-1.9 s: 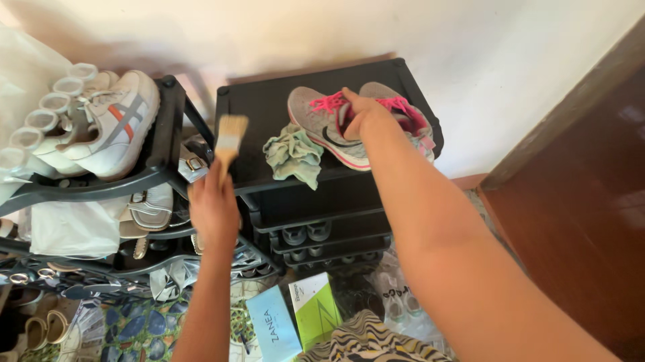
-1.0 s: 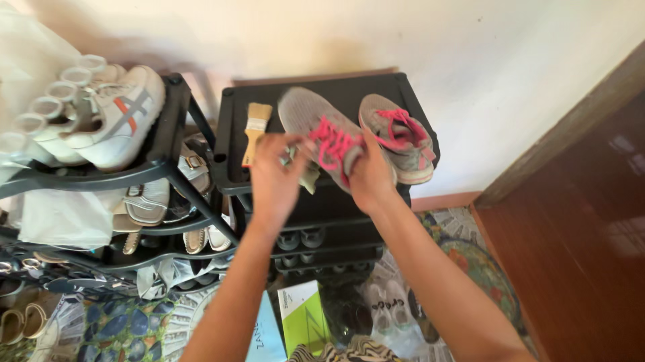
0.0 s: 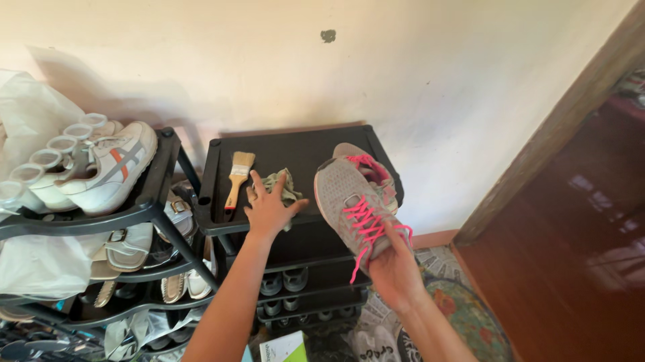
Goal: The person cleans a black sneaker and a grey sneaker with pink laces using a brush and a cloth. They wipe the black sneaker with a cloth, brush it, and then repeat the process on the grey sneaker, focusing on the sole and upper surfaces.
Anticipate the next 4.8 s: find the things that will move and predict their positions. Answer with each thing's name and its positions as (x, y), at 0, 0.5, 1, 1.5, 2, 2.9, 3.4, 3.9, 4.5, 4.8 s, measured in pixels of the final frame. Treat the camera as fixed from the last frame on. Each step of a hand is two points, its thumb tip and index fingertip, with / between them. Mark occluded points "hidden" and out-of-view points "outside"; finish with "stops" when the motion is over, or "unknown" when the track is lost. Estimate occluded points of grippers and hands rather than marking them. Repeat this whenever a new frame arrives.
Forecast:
grey sneaker with pink laces: (353, 213) (344, 217) (347, 233) (340, 239) (345, 232) (358, 220) (414, 214) (516, 285) (528, 317) (506, 327)
wooden-handled paintbrush: (239, 174) (239, 174) (239, 174) (239, 174) (239, 174) (234, 176) (354, 160) outside outside (499, 345)
light green cloth: (278, 191) (275, 168) (271, 192) stops
left hand: (298, 204)/(279, 177) (276, 178)/(262, 157) (288, 182)/(273, 157) (319, 200)/(316, 172) (318, 193)/(315, 169) (230, 198)/(226, 189) (319, 198)/(319, 172) outside outside outside/(442, 347)
right hand: (390, 223)/(375, 212) (390, 224)/(367, 214) (395, 232)/(372, 225) (374, 231)/(352, 240) (358, 261)/(354, 253) (380, 248)/(372, 241) (430, 248)/(420, 242) (528, 308)/(516, 300) (552, 341)/(526, 329) (550, 348)/(520, 335)

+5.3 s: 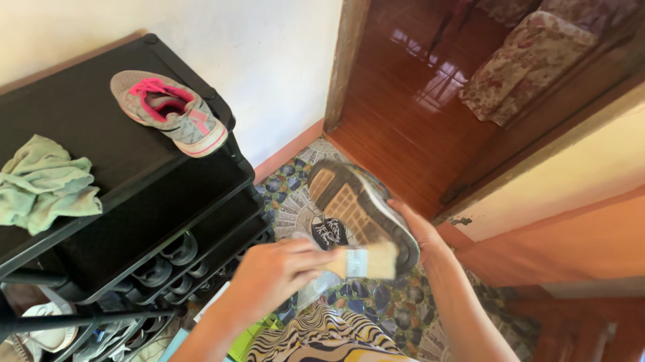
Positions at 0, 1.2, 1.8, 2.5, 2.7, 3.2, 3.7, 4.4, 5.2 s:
grey sneaker with pink laces: (363, 214) (405, 246) (382, 235) (332, 210) (312, 213) (254, 207) (231, 207) (234, 202) (234, 209)
wooden-handled paintbrush: (353, 262) (311, 225) (305, 251) (253, 220) (234, 209) (161, 242) (132, 257) (137, 227) (195, 256)
left hand: (314, 275)/(325, 257) (291, 243)/(295, 229) (288, 264)/(292, 250) (239, 230)/(241, 215) (213, 235)/(217, 215) (144, 264)/(144, 245) (119, 271)/(125, 243) (138, 255)/(139, 230) (171, 292)/(178, 263)
right hand: (393, 202)/(378, 212) (436, 229)/(420, 230) (412, 218)/(399, 220) (357, 190)/(347, 196) (331, 185)/(321, 193) (274, 181)/(266, 193) (250, 178)/(243, 192) (262, 175)/(251, 183) (263, 184)/(254, 195)

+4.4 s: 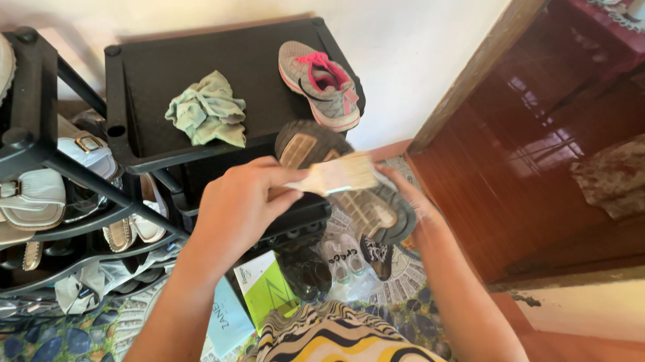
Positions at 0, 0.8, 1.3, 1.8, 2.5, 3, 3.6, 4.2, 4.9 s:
grey sneaker with pink laces: (346, 184) (340, 190) (336, 195) (346, 204) (379, 248) (365, 243) (392, 251) (389, 252) (392, 232)
wooden-handled paintbrush: (331, 176) (342, 220) (357, 236) (347, 268) (286, 207) (365, 266) (304, 223) (306, 213) (369, 286)
left hand: (297, 199)/(304, 178) (302, 241)/(309, 219) (320, 255)/(332, 237) (319, 272)/(331, 256) (262, 218)/(271, 209) (330, 278)/(341, 270) (271, 235)/(280, 215) (278, 225)/(289, 211) (338, 298)/(354, 289)
right hand: (384, 170)/(366, 173) (377, 179)/(361, 185) (375, 185)/(361, 190) (381, 193)/(365, 205) (394, 236)/(403, 241) (387, 238)/(394, 243) (416, 244)/(420, 249) (411, 243)/(417, 247) (408, 233)/(397, 234)

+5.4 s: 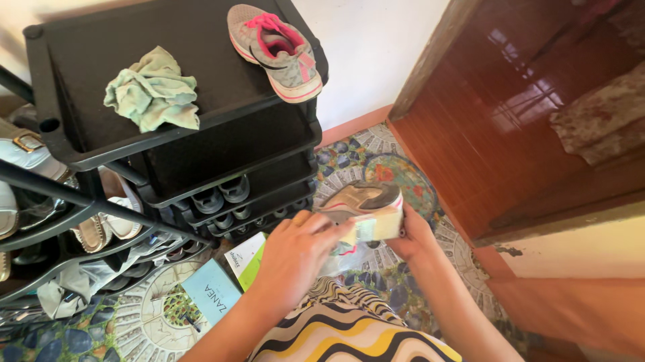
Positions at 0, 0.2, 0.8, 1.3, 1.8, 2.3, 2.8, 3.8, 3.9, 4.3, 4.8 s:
grey sneaker with pink laces: (361, 206) (371, 207) (375, 199) (386, 197) (356, 166) (351, 170) (350, 175) (337, 193) (335, 194) (325, 206) (328, 203)
wooden-handled paintbrush: (363, 227) (336, 220) (335, 209) (336, 182) (271, 149) (261, 155) (214, 154) (171, 158) (179, 156) (263, 187) (241, 174)
left hand: (332, 248)/(352, 225) (308, 238)/(324, 215) (308, 226)/(320, 206) (301, 192)/(315, 166) (241, 156)/(250, 138) (226, 163)/(237, 146) (177, 164)/(183, 146) (127, 166)/(141, 147) (137, 160)/(153, 146) (236, 195)/(238, 196) (216, 178)/(230, 170)
right hand: (396, 199)/(380, 194) (403, 201)/(386, 193) (413, 196)/(392, 187) (410, 189)/(390, 179) (389, 174)/(371, 165) (387, 181)/(370, 172) (388, 178)/(363, 172) (372, 172)/(346, 176) (369, 171)/(345, 179) (357, 181)/(334, 188) (337, 222)/(335, 211)

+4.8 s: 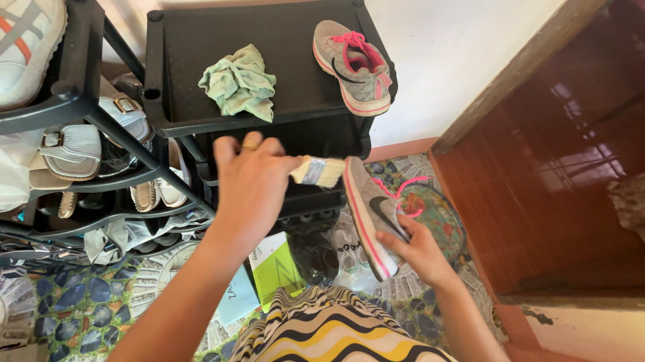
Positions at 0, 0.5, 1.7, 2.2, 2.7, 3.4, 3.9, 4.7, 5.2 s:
grey sneaker with pink laces: (375, 217) (369, 225) (348, 223) (372, 232) (392, 215) (400, 205) (406, 206) (431, 196) (421, 199)
wooden-handled paintbrush: (312, 171) (336, 219) (319, 161) (344, 155) (376, 259) (374, 224) (378, 225) (392, 245) (395, 213)
left hand: (291, 170)/(303, 165) (312, 213)/(322, 220) (338, 213)/(328, 202) (358, 205)/(350, 196) (345, 262)/(364, 253) (370, 240)/(366, 230) (382, 237)/(383, 216) (359, 255)/(378, 237) (382, 235)/(393, 213)
right hand: (381, 237)/(379, 226) (376, 255)/(375, 239) (367, 269)/(372, 255) (400, 226)/(363, 234) (417, 219)/(381, 228) (413, 219)/(402, 209) (426, 216)/(405, 212) (452, 209)/(429, 204) (438, 211)/(408, 206)

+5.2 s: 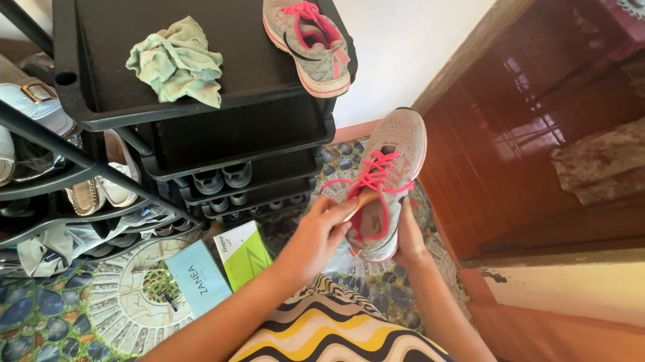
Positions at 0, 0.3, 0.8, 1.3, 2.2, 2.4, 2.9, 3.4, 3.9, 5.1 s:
grey sneaker with pink laces: (387, 183) (394, 179) (372, 199) (376, 199) (387, 203) (382, 209) (386, 223) (391, 236) (391, 234) (389, 252)
wooden-handled paintbrush: (361, 202) (360, 237) (349, 239) (349, 242) (282, 216) (352, 197) (350, 180) (364, 180) (362, 179) (356, 195)
left hand: (348, 226)/(358, 202) (325, 255)/(344, 234) (305, 257)/(324, 237) (292, 254)/(316, 240) (265, 229)/(285, 214) (288, 226)/(312, 201) (286, 215)/(313, 185) (303, 210)/(329, 186) (292, 200)/(317, 180) (301, 204)/(320, 192)
right hand: (404, 195)/(375, 191) (412, 195)/(393, 190) (393, 205)/(390, 194) (396, 203)/(387, 199) (406, 212)/(390, 209) (404, 216)/(388, 213) (408, 227)/(390, 225) (415, 236)/(396, 233) (411, 233)/(396, 230) (395, 237)/(390, 229)

